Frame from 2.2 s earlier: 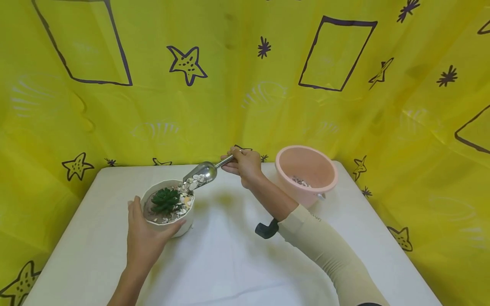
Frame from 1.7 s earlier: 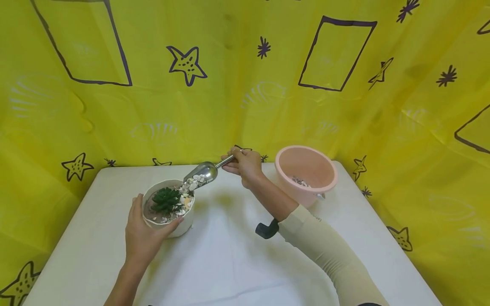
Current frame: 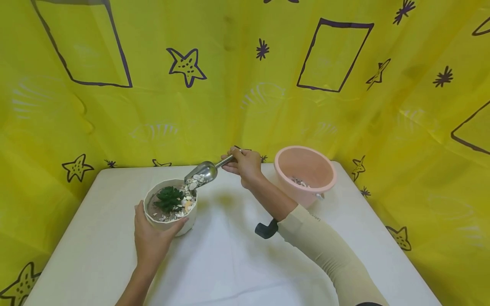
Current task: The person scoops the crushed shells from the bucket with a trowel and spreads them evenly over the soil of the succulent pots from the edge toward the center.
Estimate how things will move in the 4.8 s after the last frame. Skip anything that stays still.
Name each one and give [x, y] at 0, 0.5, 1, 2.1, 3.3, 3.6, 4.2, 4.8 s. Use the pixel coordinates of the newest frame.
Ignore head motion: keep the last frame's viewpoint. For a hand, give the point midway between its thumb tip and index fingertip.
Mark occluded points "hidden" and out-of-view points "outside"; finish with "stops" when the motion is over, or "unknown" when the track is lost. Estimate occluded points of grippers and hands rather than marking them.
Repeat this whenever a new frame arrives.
metal scoop trowel: [205, 172] [208, 170] [209, 170] [211, 170] [210, 168] [210, 167] [209, 168] [217, 169]
right hand: [233, 151] [234, 149] [236, 148] [237, 149] [237, 147] [237, 147] [237, 148] [247, 150]

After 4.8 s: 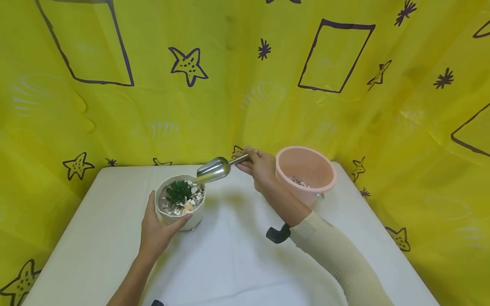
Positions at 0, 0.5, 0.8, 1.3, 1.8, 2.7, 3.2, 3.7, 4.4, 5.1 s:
metal scoop trowel: [217, 168] [238, 172] [263, 161] [312, 148] [314, 155] [308, 163] [306, 168] [304, 172] [308, 174] [311, 178]
left hand: [173, 203] [172, 202] [182, 198] [220, 184] [259, 179] [286, 173] stops
right hand: [248, 150] [271, 155] [299, 147] [352, 138] [346, 141] [324, 144] [315, 149] [311, 152] [316, 154] [321, 161]

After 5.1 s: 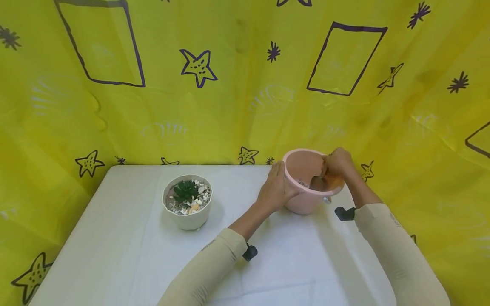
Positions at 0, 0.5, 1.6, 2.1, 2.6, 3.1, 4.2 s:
metal scoop trowel: [318, 181] [318, 183] [309, 182] [308, 183] [305, 182] [306, 178] [307, 175]
right hand: [329, 164] [329, 167] [321, 169] [319, 168] [318, 168] [323, 163] [329, 157]

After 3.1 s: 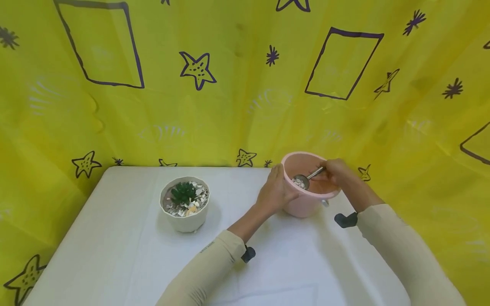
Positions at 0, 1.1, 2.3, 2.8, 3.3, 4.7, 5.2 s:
metal scoop trowel: [303, 180] [304, 177] [307, 168] [315, 166] [321, 162] [298, 154] [266, 153]
right hand: [320, 166] [327, 160] [337, 158] [345, 161] [350, 161] [326, 150] [295, 145]

